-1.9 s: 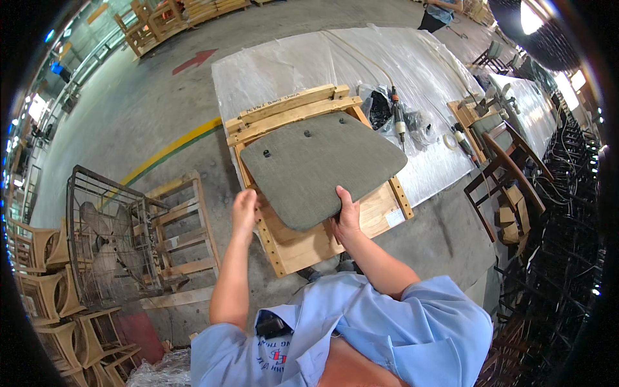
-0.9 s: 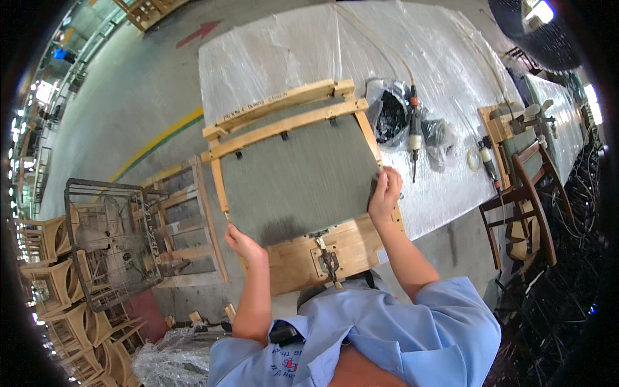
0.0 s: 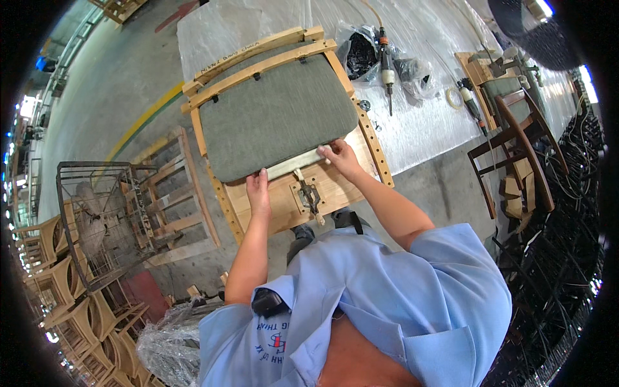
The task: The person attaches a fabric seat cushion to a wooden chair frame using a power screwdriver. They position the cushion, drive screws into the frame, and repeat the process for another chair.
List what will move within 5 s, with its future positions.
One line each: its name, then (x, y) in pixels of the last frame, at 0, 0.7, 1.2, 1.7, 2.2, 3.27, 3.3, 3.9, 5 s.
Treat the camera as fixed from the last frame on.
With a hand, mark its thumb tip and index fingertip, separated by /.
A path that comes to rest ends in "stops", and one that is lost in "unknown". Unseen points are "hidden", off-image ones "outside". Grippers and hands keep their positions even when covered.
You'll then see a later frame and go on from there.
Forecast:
grey-green fabric cushion: (276, 116) (273, 114) (273, 111) (274, 105) (266, 107) (285, 95) (285, 96) (281, 95) (267, 106)
left hand: (261, 171)/(260, 165) (261, 173)/(254, 175) (290, 116)/(278, 102) (290, 121)/(283, 105) (292, 117)/(285, 103) (284, 123)/(277, 108) stops
right hand: (320, 151)/(325, 147) (328, 158)/(335, 153) (323, 229)/(322, 223) (317, 182)/(315, 179) (306, 168)/(312, 155) (322, 123)/(322, 114) stops

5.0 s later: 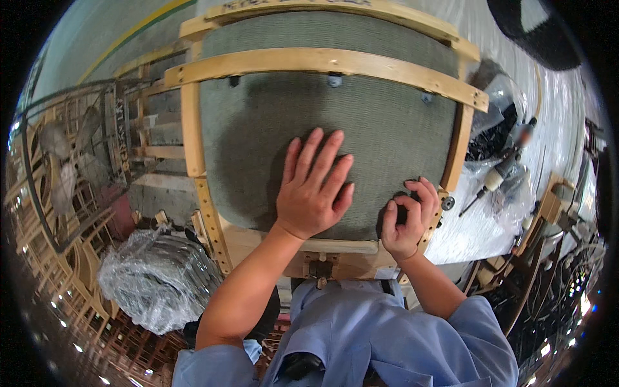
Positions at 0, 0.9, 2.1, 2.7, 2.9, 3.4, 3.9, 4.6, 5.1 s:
left hand: (347, 185)/(348, 158) (354, 183)/(351, 157) (274, 124)/(261, 94) (267, 140)/(254, 110) (268, 139)/(252, 109) (271, 141)/(257, 112) (273, 144)/(261, 109) (240, 145)/(231, 133) (218, 181)/(224, 177)
right hand: (394, 204)/(399, 201) (391, 180)/(397, 149) (349, 145)/(368, 105) (354, 160)/(360, 135) (355, 164)/(361, 148) (363, 163)/(365, 156) (367, 159)/(369, 153) (429, 194)/(419, 199) (397, 197)/(387, 197)

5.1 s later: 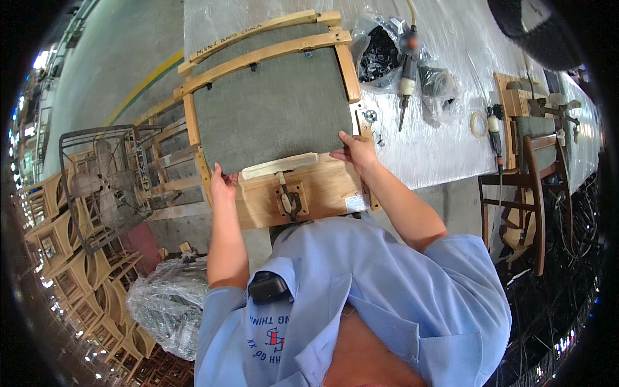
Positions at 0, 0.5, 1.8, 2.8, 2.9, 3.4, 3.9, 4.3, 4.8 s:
grey-green fabric cushion: (271, 106) (282, 95) (297, 113) stops
wooden chair with green backrest: (532, 184) (532, 184) (532, 184) (532, 184) (532, 184) (532, 184) (537, 173) (512, 154) (516, 186)
screwdriver air hose: hidden (476, 176) (476, 176) (450, 224) (445, 225) (405, 227) (473, 209) stops
left hand: (215, 163)/(221, 163) (230, 146)/(222, 136) (496, 217)/(497, 210) (463, 251)/(459, 244) (460, 244)/(458, 237) (430, 237)/(422, 232) (490, 213)/(483, 209) (530, 198)/(520, 200) (535, 236)/(527, 238)
right hand: (340, 133)/(339, 141) (337, 136)/(336, 143) (474, 290)/(470, 289) (495, 284)/(492, 284) (488, 291)/(486, 292) (507, 269)/(505, 270) (566, 208)/(566, 205) (550, 164)/(548, 165) (554, 194)/(553, 194)

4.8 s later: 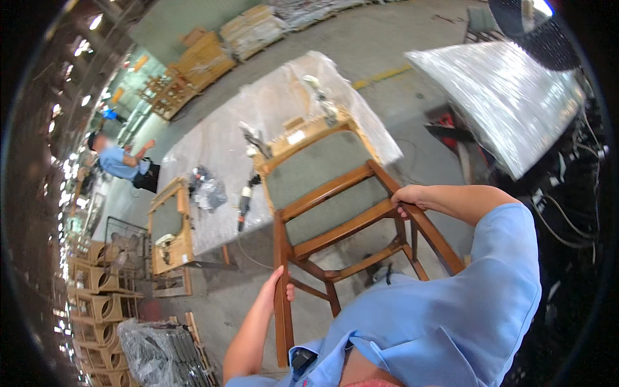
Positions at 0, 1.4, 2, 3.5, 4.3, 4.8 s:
wooden chair with green backrest: (343, 232) (517, 53) (522, 61) hidden hidden hidden
left hand: (281, 266)/(289, 276) (478, 65)/(471, 56) (415, 211)/(409, 212) (245, 325)/(250, 325) (179, 241)/(180, 243) (172, 244)/(175, 245)
right hand: (392, 204)/(394, 205) (552, 104)/(557, 103) (546, 105)/(550, 111) (200, 253)/(202, 253) (193, 212)/(205, 208) (192, 213)/(204, 208)

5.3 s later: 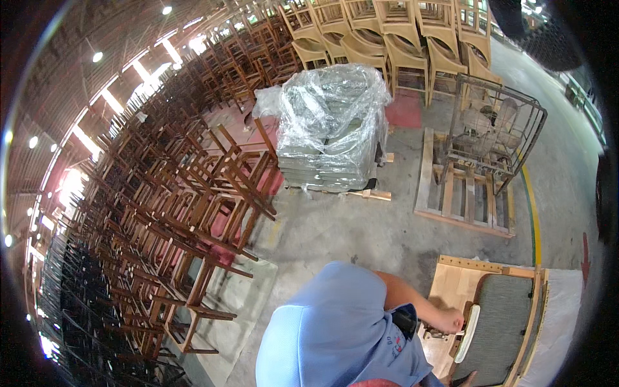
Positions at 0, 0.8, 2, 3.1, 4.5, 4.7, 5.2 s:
grey-green fabric cushion: (498, 329) (498, 331) (475, 356) outside hidden hidden hidden
left hand: (456, 332)/(455, 330) (492, 294)/(482, 278) (478, 288)/(480, 271) outside outside outside outside
right hand: (475, 364)/(462, 378) (472, 376)/(453, 378) outside outside outside outside unknown

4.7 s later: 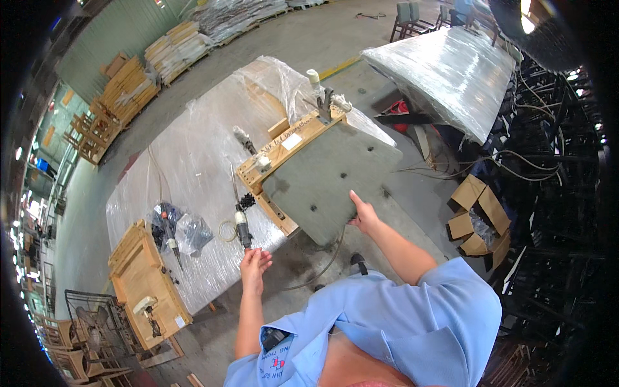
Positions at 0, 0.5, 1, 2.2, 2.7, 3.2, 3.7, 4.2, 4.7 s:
grey-green fabric cushion: (331, 179) (321, 174) (310, 156) (323, 167) (320, 171) (318, 174) stops
bare wooden chair frame: outside outside outside outside outside outside outside outside (430, 366)
left hand: (259, 251)/(262, 250) (282, 240)/(282, 241) (267, 231)/(263, 238) (267, 215)/(268, 223) (390, 240)/(385, 239) (369, 295)/(366, 296) (391, 361)/(385, 355) (369, 366)/(363, 361) (342, 336)/(340, 336)
right hand: (350, 195)/(349, 205) (382, 165)/(384, 164) (352, 160)/(352, 153) (360, 166)/(365, 156) (394, 343)/(393, 347) outside outside outside (428, 373)/(433, 372)

